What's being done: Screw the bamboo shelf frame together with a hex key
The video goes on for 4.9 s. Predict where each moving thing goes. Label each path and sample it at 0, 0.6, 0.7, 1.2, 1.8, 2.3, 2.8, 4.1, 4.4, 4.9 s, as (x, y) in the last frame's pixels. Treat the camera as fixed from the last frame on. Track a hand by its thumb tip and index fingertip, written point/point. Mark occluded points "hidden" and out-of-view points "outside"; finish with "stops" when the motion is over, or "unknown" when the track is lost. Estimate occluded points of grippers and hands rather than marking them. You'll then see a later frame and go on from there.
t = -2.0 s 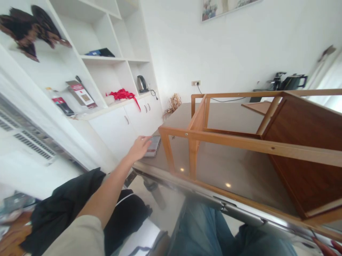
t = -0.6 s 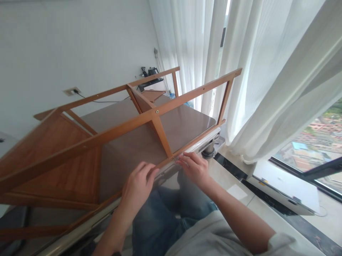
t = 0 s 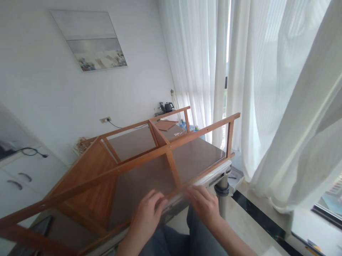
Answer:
bamboo shelf frame: (152, 153) (152, 153) (152, 153) (157, 149) stops
small metal hex key: hidden hidden hidden (195, 178) (172, 148) (173, 147) (171, 148) (171, 151) (171, 149) (172, 147)
left hand: (165, 198)/(164, 206) (165, 198)/(165, 205) (166, 198)/(165, 203) (178, 186)/(175, 184) (183, 178)/(179, 184) (183, 177)/(180, 185) (181, 177)/(180, 188) stops
right hand: (190, 194)/(188, 191) (195, 197)/(184, 194) (195, 199)/(185, 196) (199, 182)/(199, 182) (179, 150)/(172, 151) (182, 151)/(173, 151) (177, 152)/(173, 151) (176, 163)/(165, 161) (159, 156)/(161, 158) (176, 147)/(178, 144)

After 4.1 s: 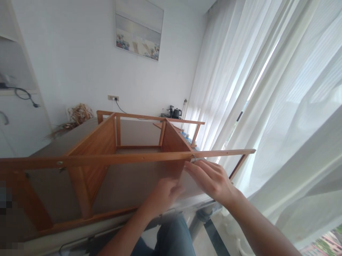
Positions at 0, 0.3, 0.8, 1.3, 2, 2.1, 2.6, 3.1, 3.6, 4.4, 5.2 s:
small metal hex key: (191, 159) (193, 158) (196, 156) (194, 162) (188, 161) (187, 161) (198, 156) (192, 162) (186, 159) (198, 158) (195, 159)
right hand: (191, 173)/(184, 167) (185, 161)/(185, 163) (199, 158)/(203, 156) (193, 166)/(196, 176) (183, 171)/(179, 173) (183, 168)/(180, 172) (204, 158)/(200, 155) (187, 165)/(193, 181) (185, 167)/(182, 173) (205, 165)/(202, 161) (194, 161)/(194, 172)

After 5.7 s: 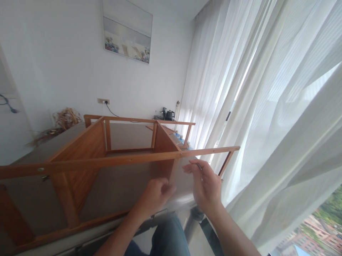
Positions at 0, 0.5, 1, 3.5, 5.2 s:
bamboo shelf frame: (160, 152) (153, 154) (151, 154) (158, 153) (145, 142)
small metal hex key: (197, 166) (199, 155) (191, 199) hidden hidden
left hand: (174, 186)/(167, 195) (170, 172)/(166, 155) (165, 171)/(162, 158) (82, 148)/(64, 134) unknown
right hand: (195, 166)/(191, 164) (198, 156)/(198, 158) (188, 199)/(185, 203) (173, 180)/(177, 191) (152, 166)/(153, 169)

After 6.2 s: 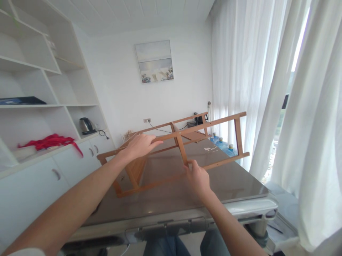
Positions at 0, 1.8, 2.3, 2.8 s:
bamboo shelf frame: (174, 142) (146, 120) (145, 120) (147, 117)
left hand: (161, 141)/(151, 146) (127, 138)/(133, 145) (127, 141)/(132, 149) (140, 173)/(138, 171)

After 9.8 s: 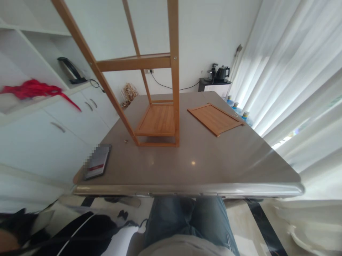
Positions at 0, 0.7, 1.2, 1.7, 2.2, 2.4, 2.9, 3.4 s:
flat bamboo shelf panel: (215, 119) (215, 119) (214, 120) (214, 121) (214, 120) (217, 128) (220, 132) (225, 137)

